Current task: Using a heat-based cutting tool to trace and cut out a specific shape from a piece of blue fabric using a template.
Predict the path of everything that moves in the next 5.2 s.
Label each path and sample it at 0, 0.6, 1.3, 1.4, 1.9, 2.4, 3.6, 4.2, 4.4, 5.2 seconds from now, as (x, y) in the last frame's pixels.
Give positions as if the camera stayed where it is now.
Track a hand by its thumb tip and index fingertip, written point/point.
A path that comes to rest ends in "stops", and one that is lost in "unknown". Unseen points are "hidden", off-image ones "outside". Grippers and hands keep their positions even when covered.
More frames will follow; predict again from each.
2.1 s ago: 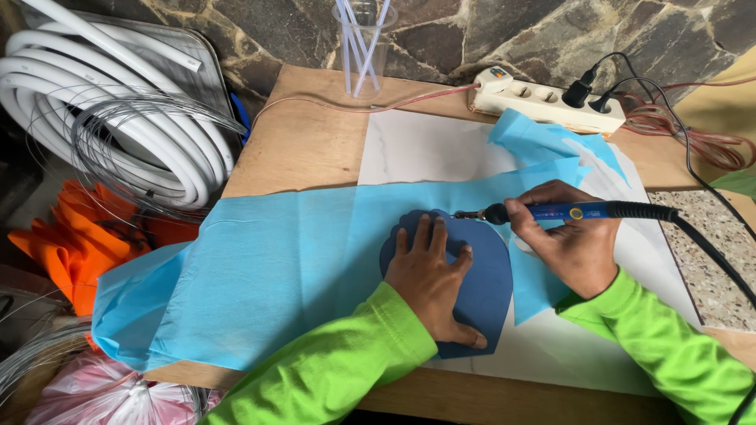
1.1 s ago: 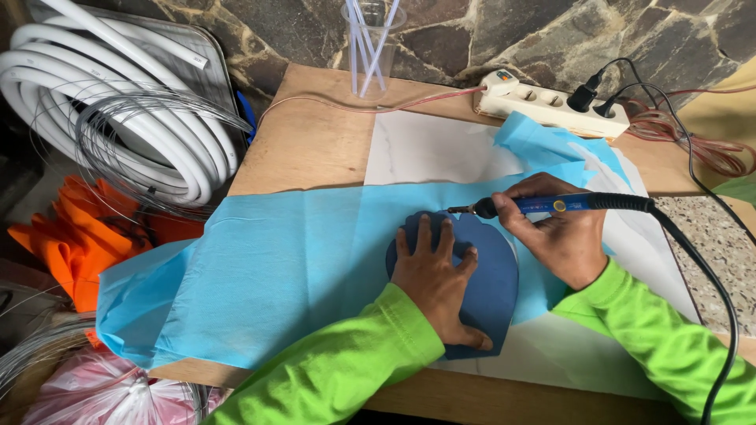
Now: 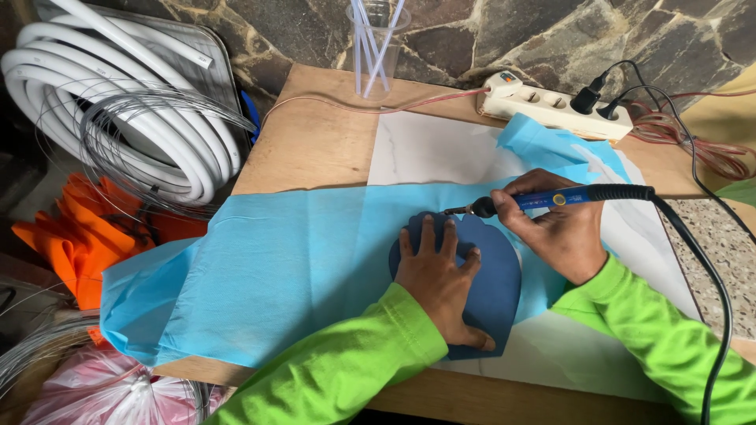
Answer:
blue soldering iron: (548, 199) (566, 201) (564, 205) (557, 204) (547, 200) (532, 199) (516, 197) (513, 201) (513, 201) (514, 192)
right hand: (498, 192)/(507, 196) (515, 192)/(525, 197) (514, 197)/(525, 200) (508, 194)/(517, 198) (495, 193)/(504, 197) (483, 193)/(491, 197) (465, 191)/(473, 198) (461, 197)/(468, 201) (460, 198)/(468, 203) (465, 187)/(472, 195)

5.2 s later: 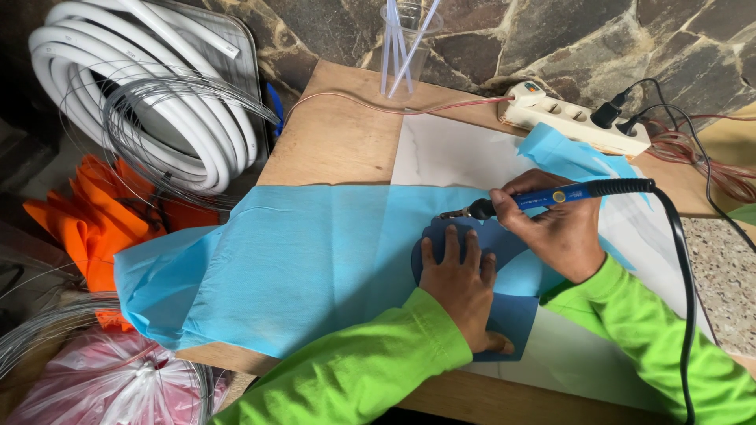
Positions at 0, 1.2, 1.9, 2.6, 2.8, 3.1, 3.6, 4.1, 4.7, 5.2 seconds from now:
blue soldering iron: (547, 198) (572, 193) (597, 199) (636, 211) (567, 225) (553, 219) (553, 222) stops
left hand: (512, 352)/(488, 254) (512, 351)/(491, 253) (511, 351)/(489, 255) (508, 344)/(479, 257) (514, 351)/(478, 268) stops
right hand: (498, 190)/(504, 199) (517, 183)/(521, 196) (541, 190)/(548, 197) (575, 207)/(573, 192) (510, 216)/(517, 205) (508, 212)/(514, 213) (506, 213)/(510, 216) (499, 220)/(504, 221) (498, 220)/(504, 223) (499, 214)/(506, 219)

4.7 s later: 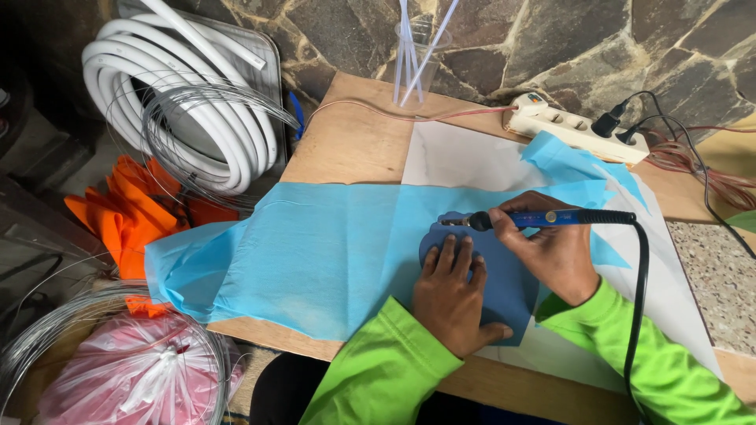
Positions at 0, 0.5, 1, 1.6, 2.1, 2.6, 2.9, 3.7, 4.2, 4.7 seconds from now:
blue soldering iron: (541, 218) (538, 214) (538, 222) (533, 227) (535, 228) (535, 214) (541, 212) (533, 224) (529, 232) (525, 238)
right hand: (494, 211)/(499, 214) (495, 205)/(501, 210) (492, 212)/(497, 217) (487, 217)/(491, 221) (490, 220)/(492, 227) (488, 206)/(495, 212) (494, 204)/(500, 209) (487, 217)/(493, 224) (484, 223)/(486, 231) (478, 228)/(483, 238)

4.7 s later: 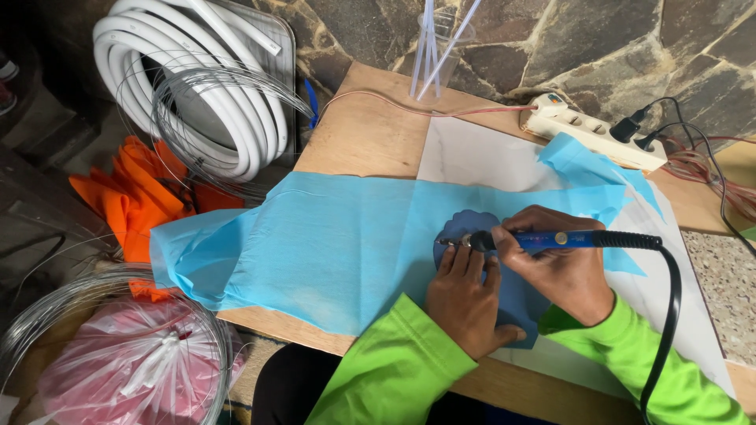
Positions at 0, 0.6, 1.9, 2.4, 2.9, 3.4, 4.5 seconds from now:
blue soldering iron: (550, 240) (552, 241) (559, 221) (637, 203) (597, 227) (564, 243) (546, 249)
right hand: (501, 228)/(506, 238) (501, 229)/(505, 241) (509, 212)/(512, 223) (584, 191)/(575, 187) (539, 223)/(541, 206) (509, 234)/(516, 234) (491, 237)/(502, 235)

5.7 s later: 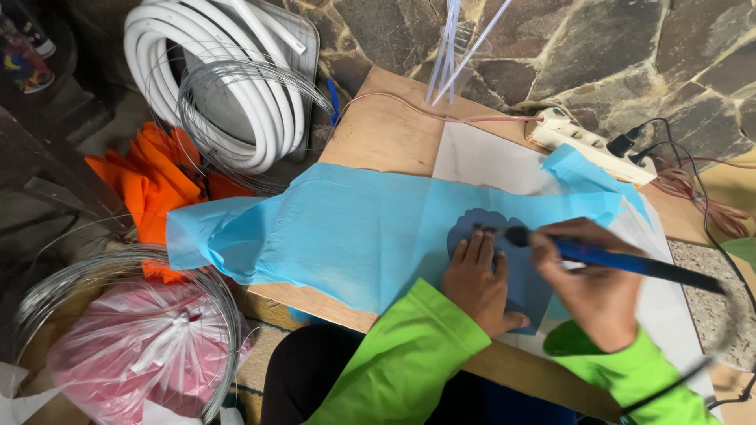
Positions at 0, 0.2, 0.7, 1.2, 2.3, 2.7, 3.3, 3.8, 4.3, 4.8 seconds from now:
blue soldering iron: (597, 255) (704, 292) outside (604, 385) (600, 384) (618, 397) (637, 417) outside outside (603, 390)
left hand: (527, 322)/(499, 251) (521, 318)/(499, 250) (486, 290)/(495, 257) (486, 289)/(496, 252) (483, 291)/(498, 251) (485, 294)/(492, 253) (488, 303)/(494, 254) (490, 302)/(494, 255) (491, 303)/(497, 254) (479, 287)/(496, 249)
right hand: (535, 239)/(538, 235) (658, 268)/(663, 263) (700, 419)/(699, 402) (549, 350)/(556, 345) (549, 345)/(552, 338) (564, 358)/(565, 351) (578, 377)/(581, 374) (590, 387)/(590, 384) (599, 394)/(599, 392) (552, 352)/(560, 343)

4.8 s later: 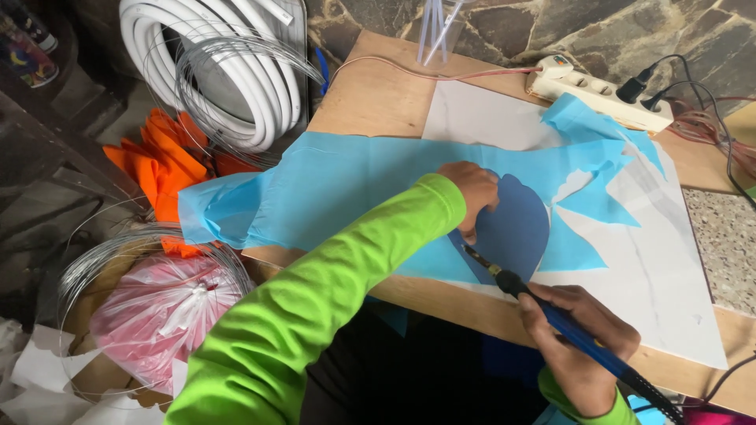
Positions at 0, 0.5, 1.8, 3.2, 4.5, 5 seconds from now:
blue soldering iron: (571, 329) (555, 320) (598, 343) (694, 342) (509, 217) (511, 210)
left hand: (470, 245)/(489, 207) (472, 246)/(489, 207) (473, 253)/(481, 213) (473, 248)/(484, 212) (446, 263)/(434, 191) (436, 250)/(461, 205)
right hand: (522, 297)/(531, 288) (506, 288)/(517, 279) (545, 306)/(546, 306) (654, 328)/(674, 273) (486, 234)/(493, 209) (487, 232)/(495, 205)

